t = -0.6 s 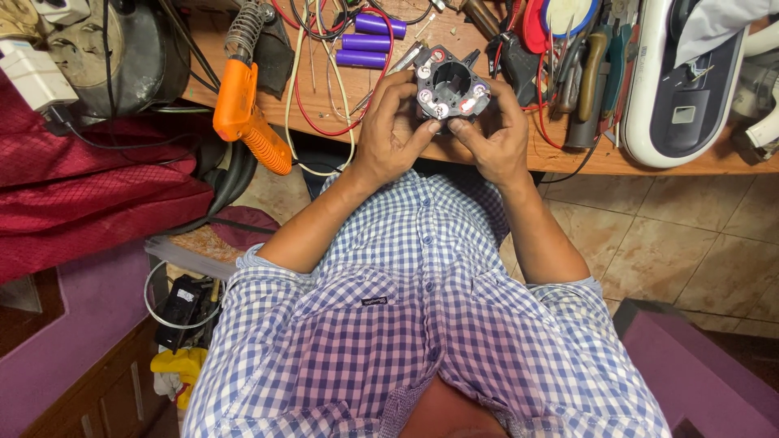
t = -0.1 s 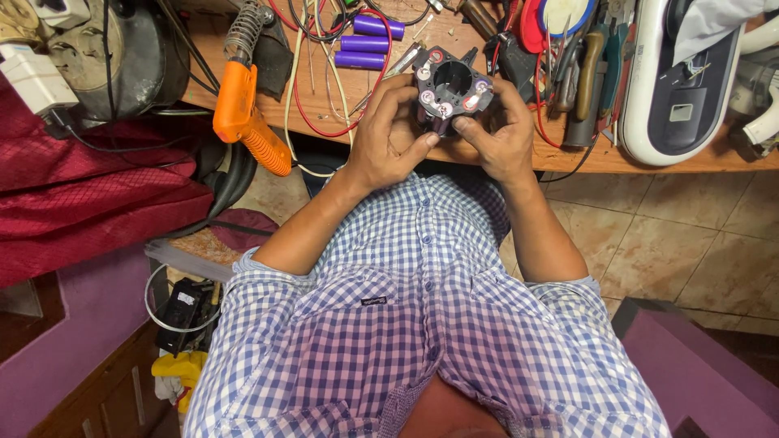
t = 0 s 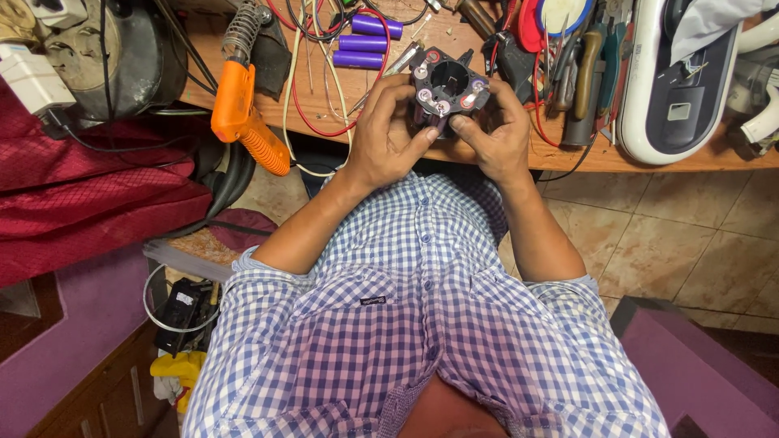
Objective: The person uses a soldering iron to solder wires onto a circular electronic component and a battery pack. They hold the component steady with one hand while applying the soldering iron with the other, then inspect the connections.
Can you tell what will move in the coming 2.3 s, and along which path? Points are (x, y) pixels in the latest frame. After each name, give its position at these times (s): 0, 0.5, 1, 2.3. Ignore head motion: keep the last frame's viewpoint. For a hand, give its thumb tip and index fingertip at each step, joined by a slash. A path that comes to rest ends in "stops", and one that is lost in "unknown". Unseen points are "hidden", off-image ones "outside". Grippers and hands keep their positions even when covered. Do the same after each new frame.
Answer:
round black battery pack with purple and pink cells: (449, 90) (453, 95) (458, 97) (432, 94)
left hand: (431, 132)/(418, 94) (429, 126)/(417, 91) (391, 118)/(367, 77) (401, 109)/(406, 52)
right hand: (458, 125)/(474, 87) (468, 114)/(473, 82) (491, 99)/(476, 78) (453, 144)/(459, 84)

